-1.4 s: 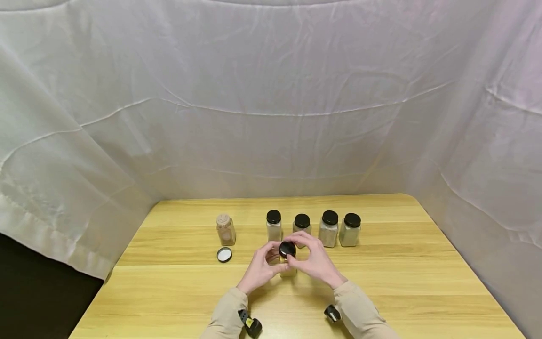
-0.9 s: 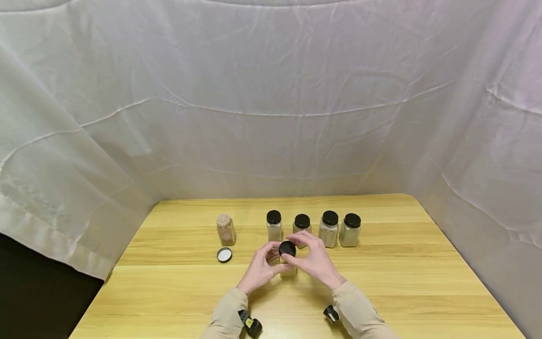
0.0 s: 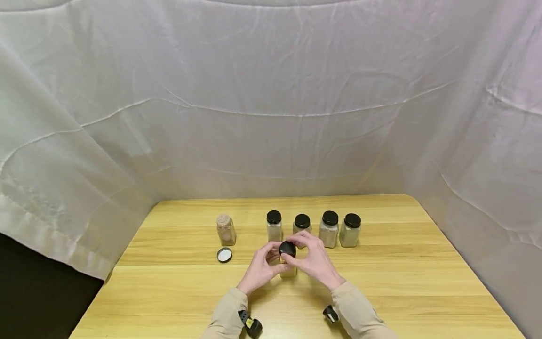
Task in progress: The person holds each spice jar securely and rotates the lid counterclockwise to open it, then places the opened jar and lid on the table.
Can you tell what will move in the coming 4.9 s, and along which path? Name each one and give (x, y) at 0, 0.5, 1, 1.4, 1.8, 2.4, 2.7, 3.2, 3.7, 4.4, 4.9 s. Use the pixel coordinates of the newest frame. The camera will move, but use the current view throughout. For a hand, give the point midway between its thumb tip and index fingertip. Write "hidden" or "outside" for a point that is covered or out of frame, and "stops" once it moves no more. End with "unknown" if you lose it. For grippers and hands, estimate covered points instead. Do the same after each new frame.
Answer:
glass jar of yellow spice: (288, 265) (288, 265) (288, 265) (288, 266) (288, 266) (287, 265) (288, 265) (288, 265) (285, 261) (262, 245) (254, 235)
black jar lid with white liner: (287, 249) (288, 249) (288, 249) (287, 249) (287, 249) (287, 248) (287, 248) (287, 251) (289, 243) (282, 244) (275, 252)
left hand: (291, 256) (290, 256) (289, 256) (290, 257) (290, 256) (290, 256) (291, 256) (291, 256) (289, 255) (264, 240) (252, 228)
right hand: (286, 249) (286, 247) (284, 249) (283, 248) (283, 249) (282, 248) (283, 248) (283, 250) (284, 241) (280, 243) (274, 251)

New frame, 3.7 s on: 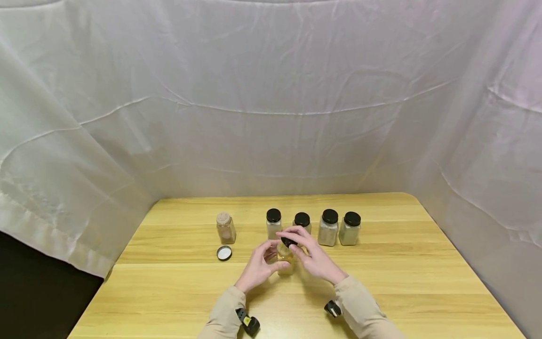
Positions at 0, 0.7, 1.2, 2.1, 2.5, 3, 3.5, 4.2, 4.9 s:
glass jar of yellow spice: (285, 259) (262, 243) (253, 233) (251, 226) stops
black jar lid with white liner: (289, 241) (282, 242) (275, 250) (266, 257) (258, 255) (253, 253) stops
left hand: (288, 253) (264, 238) (252, 226) (243, 229) (239, 233) (237, 234) (237, 235) (265, 231) (273, 220)
right hand: (284, 240) (280, 241) (274, 249) (267, 258) (257, 255) (253, 253) (261, 253) (295, 251) (306, 250)

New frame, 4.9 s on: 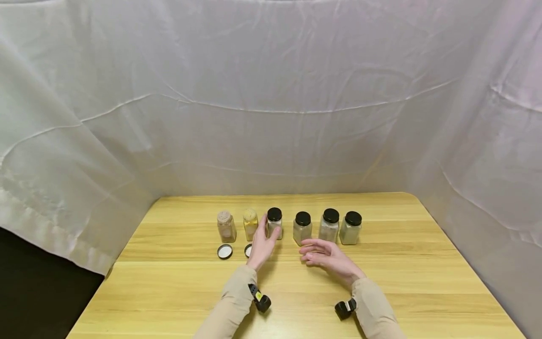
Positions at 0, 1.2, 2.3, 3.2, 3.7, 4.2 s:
glass jar of pale gray spice: (274, 227) (282, 239) (289, 259) stops
black jar lid: (274, 214) (281, 226) (289, 243) stops
left hand: (273, 219) (284, 231) (293, 252) stops
right hand: (306, 249) (308, 247) (287, 244) stops

